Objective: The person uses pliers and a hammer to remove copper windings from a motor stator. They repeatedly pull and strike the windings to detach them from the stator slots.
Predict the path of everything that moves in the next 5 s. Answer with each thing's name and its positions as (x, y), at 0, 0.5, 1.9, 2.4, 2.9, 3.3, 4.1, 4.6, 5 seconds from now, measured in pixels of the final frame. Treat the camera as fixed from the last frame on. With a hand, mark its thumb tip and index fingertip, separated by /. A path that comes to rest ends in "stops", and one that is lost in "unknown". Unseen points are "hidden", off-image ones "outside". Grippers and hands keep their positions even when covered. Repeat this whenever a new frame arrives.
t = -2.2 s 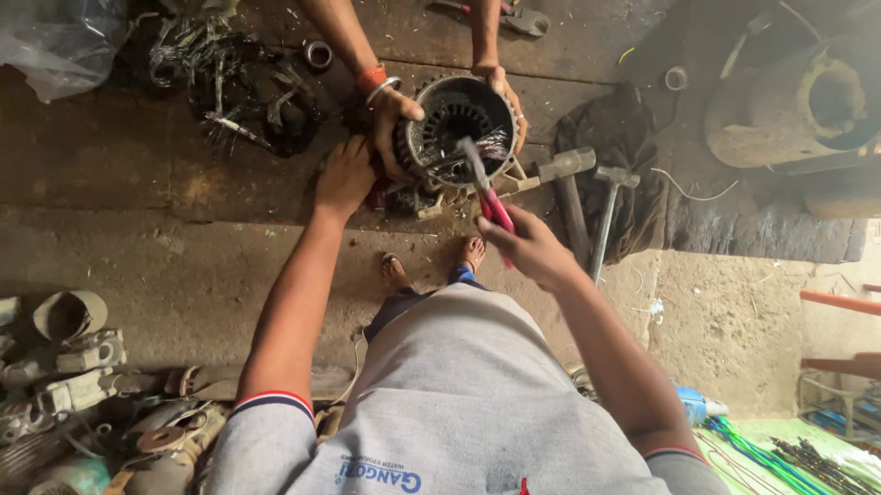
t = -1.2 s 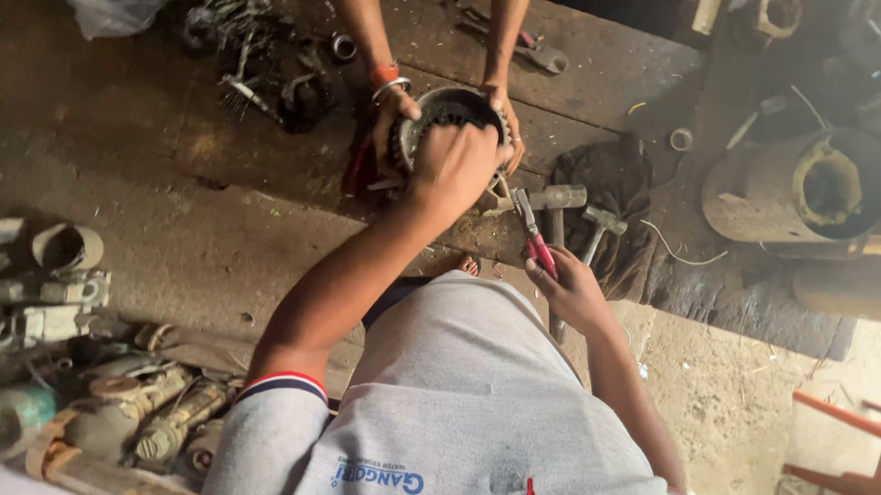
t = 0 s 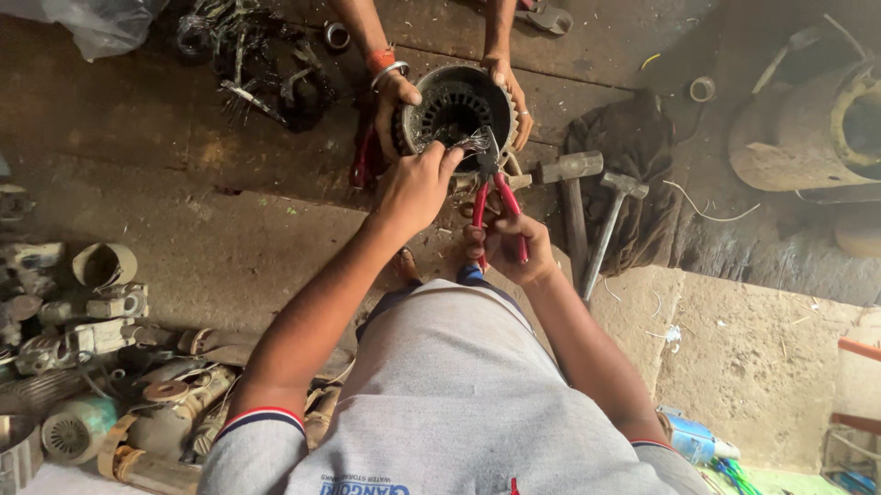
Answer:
small metal-handled hammer: (611, 220) (611, 220) (611, 220) (611, 220) (611, 220) (611, 220) (635, 219) (539, 298) (543, 325)
bundle of dark copper windings: (458, 146) (466, 145) (456, 138) (451, 138) (446, 161) stops
left hand: (457, 149)/(442, 164) (466, 151)/(444, 158) (452, 146)/(440, 142) (445, 143)/(430, 123) (526, 196)/(519, 228) (522, 205)/(523, 219) (518, 210)/(533, 208) (515, 211)/(519, 223) (512, 216)/(515, 227)
right hand: (510, 223)/(485, 199) (506, 237)/(480, 201) (479, 215)/(489, 218) (492, 213)/(500, 209) (495, 220)/(529, 205) (498, 222)/(523, 194) (625, 221)/(631, 218) (531, 316)/(544, 307) (516, 327)/(530, 320)

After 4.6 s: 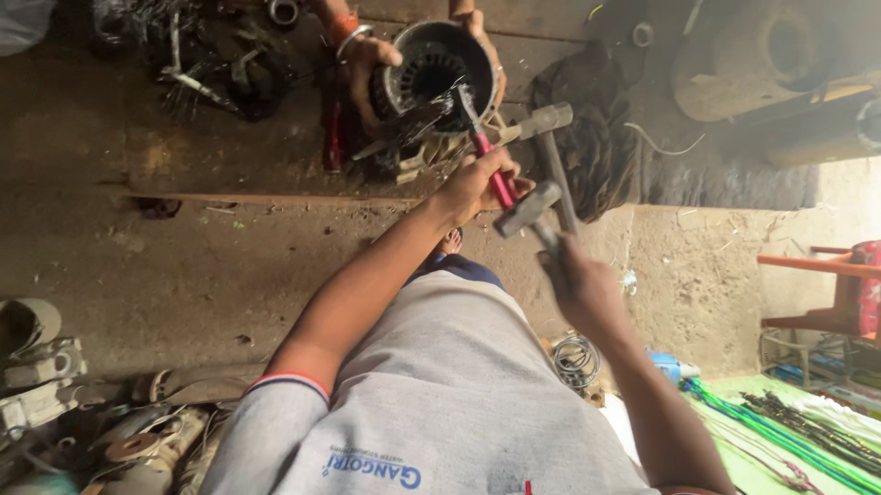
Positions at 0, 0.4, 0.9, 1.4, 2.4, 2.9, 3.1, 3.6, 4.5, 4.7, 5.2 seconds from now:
red-handled pliers: (483, 146) (482, 154) (483, 153) (484, 151) (492, 151) (504, 162) (507, 165) (521, 179) (482, 147) (474, 158) (485, 142)
small metal-handled hammer: (546, 237) (554, 262) (586, 306) (604, 323) (626, 196) (621, 179) stops
left hand: (507, 159)/(512, 171) (506, 163)/(509, 175) (502, 168)/(502, 165) (503, 171)/(503, 162) (510, 178)/(506, 167) (514, 134)/(519, 164) (514, 138)/(511, 170) (510, 175)/(503, 154) (540, 191)/(515, 195) (507, 224)/(503, 206) (521, 207)/(517, 176)
right hand: (540, 257)/(550, 247) (526, 270)/(538, 263) (519, 271)/(530, 267) (523, 272)/(533, 271) (609, 213)/(615, 212) (556, 174)/(557, 171) (517, 185)/(524, 167) (517, 200)/(501, 174) (493, 196)/(476, 210) (457, 220)/(450, 203) (490, 181)/(470, 176)

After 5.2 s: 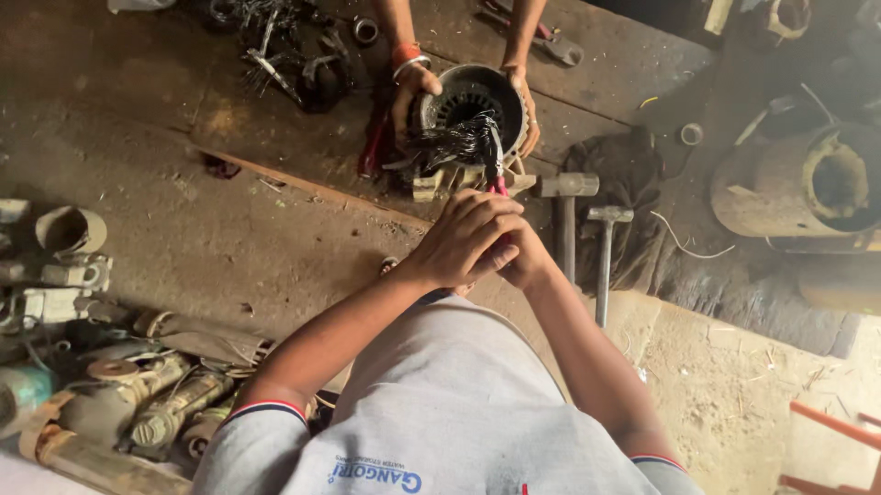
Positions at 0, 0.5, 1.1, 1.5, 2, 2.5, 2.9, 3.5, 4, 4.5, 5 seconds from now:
red-handled pliers: (498, 182) (484, 189) (514, 180) (531, 181) (532, 188) (574, 214) (556, 221) (623, 242) (686, 177) (658, 173) (658, 173)
large wooden-handled hammer: (567, 216) (567, 216) (567, 216) (567, 216) (567, 216) (567, 216) (567, 216) (567, 216) (567, 216) (590, 219) (627, 202)
motor stator in finned housing: (468, 121) (468, 121) (468, 121) (468, 121) (468, 121) (468, 121) (468, 121) (468, 121) (468, 121) (491, 137) (483, 142)
bundle of dark copper windings: (454, 143) (458, 170) (479, 142) (508, 137) (493, 147) (494, 146) (458, 155) (317, 81) (294, 82) stops
left hand: (512, 249)/(517, 220) (504, 273)/(516, 266) (496, 210)/(487, 170) (534, 146)/(511, 114) (519, 160)/(498, 125) (522, 169)/(500, 131) (476, 191)/(444, 153) (338, 101)/(306, 52) (417, 144)/(414, 115) (449, 154)/(437, 102) (437, 157)/(421, 122)
right hand: (495, 218)/(478, 209) (516, 238)/(492, 242) (496, 225)/(496, 218) (533, 246)/(493, 218) (497, 221)/(496, 217) (552, 245)/(508, 227) (546, 256)/(515, 221) (593, 260)/(588, 249) (647, 216)/(676, 214) (573, 248)/(597, 244) (592, 245)/(613, 243)

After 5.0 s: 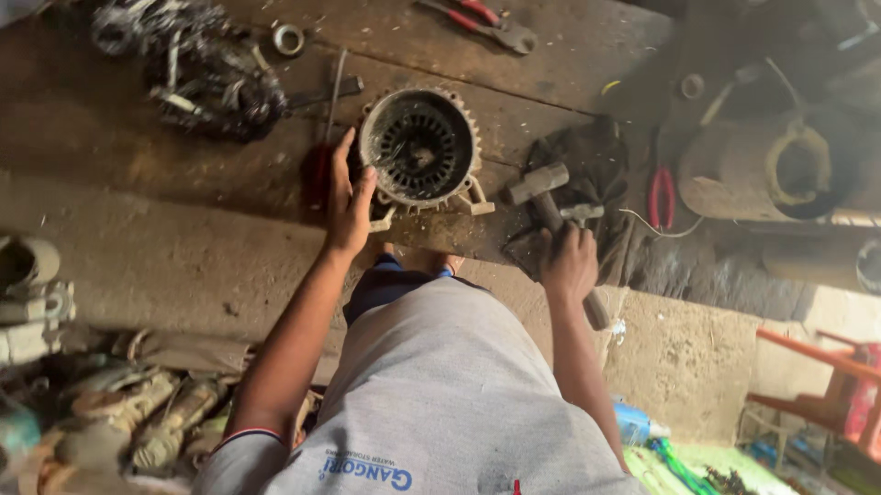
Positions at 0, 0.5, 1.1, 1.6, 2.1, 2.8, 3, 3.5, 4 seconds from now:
large wooden-handled hammer: (549, 210) (406, 164) (406, 164) (406, 164) (406, 164) (406, 164) (406, 164) (471, 188) (444, 207)
motor stator in finned housing: (418, 147) (424, 140) (417, 159) (420, 153) (423, 139) (363, 137) stops
left hand: (370, 171)/(351, 134) (377, 224)/(375, 218) (367, 136)/(348, 152) (393, 182)/(364, 133) (430, 222)/(414, 193) (248, 84)/(288, 114) (277, 161)/(293, 180) (314, 189)/(303, 183) (318, 187)/(300, 162)
right hand: (545, 234)/(566, 228) (531, 197)/(539, 178) (483, 160)/(488, 181) (499, 148)/(494, 159) (492, 179)/(497, 165) (469, 123)/(478, 107) (523, 188)/(542, 181) (552, 222)/(574, 209) (556, 212)/(565, 209)

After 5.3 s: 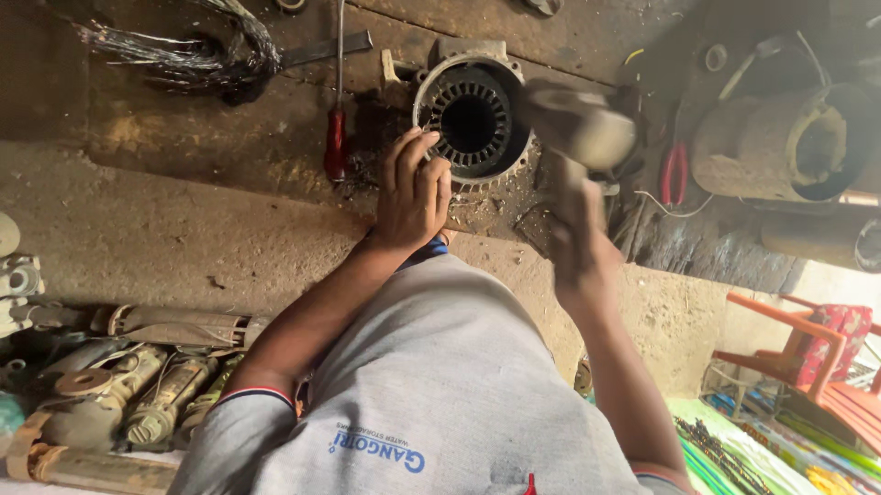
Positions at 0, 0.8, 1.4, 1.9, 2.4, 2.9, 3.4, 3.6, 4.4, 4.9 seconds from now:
large wooden-handled hammer: (575, 154) hidden hidden hidden (710, 477) outside outside hidden hidden outside
motor stator in finned housing: (469, 120) (473, 131) (478, 130) (459, 132) (442, 200) (440, 239) stops
left hand: (445, 169)/(443, 158) (455, 176)/(449, 164) (451, 172)/(446, 161) (526, 181)/(492, 165) (448, 240)/(427, 217) (387, 251)/(367, 244) (368, 249)/(350, 246) (352, 249)/(335, 245) (387, 222)/(373, 219) (409, 208)/(392, 206)
right hand: (559, 224)/(578, 183) (562, 201)/(568, 150) (591, 199)/(604, 153) (597, 236)/(608, 185) (659, 309)/(677, 251) (524, 212)/(515, 163) (508, 222)/(494, 182) (553, 238)/(539, 194) (547, 250)/(529, 213) (552, 219)/(545, 179)

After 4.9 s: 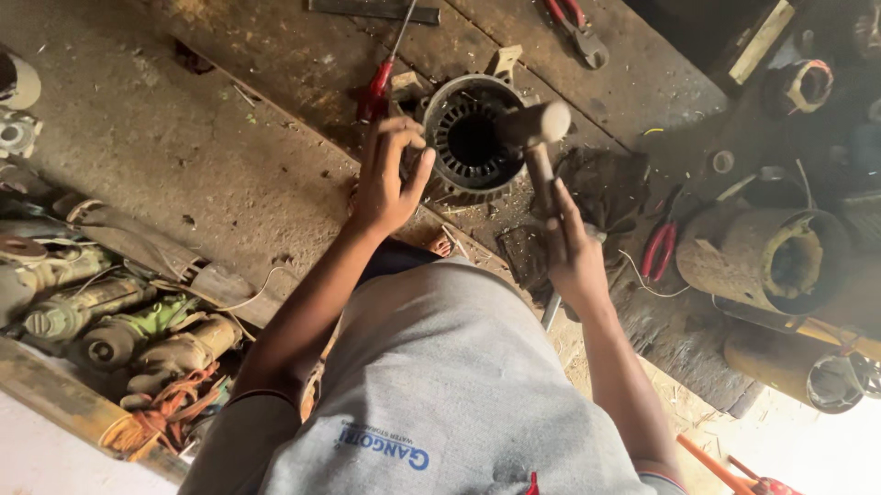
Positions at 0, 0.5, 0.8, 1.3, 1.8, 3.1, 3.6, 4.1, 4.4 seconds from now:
large wooden-handled hammer: (537, 157) (590, 209) (589, 247) (611, 223) (614, 220) (512, 157) (514, 181) (517, 173) (558, 183)
left hand: (432, 154)/(419, 144) (479, 116)/(472, 60) (474, 92)/(469, 69) (447, 77)/(441, 68) (354, 67)/(360, 57) outside (307, 88)/(310, 75) (357, 112)/(359, 98) (346, 100)/(348, 84)
right hand: (553, 224)/(561, 186) (590, 275)/(605, 239) (586, 301)/(602, 272) (603, 267)/(620, 242) (592, 256)/(624, 233) (508, 219)/(530, 175) (507, 240)/(528, 200) (502, 238)/(522, 197) (534, 276)/(558, 233)

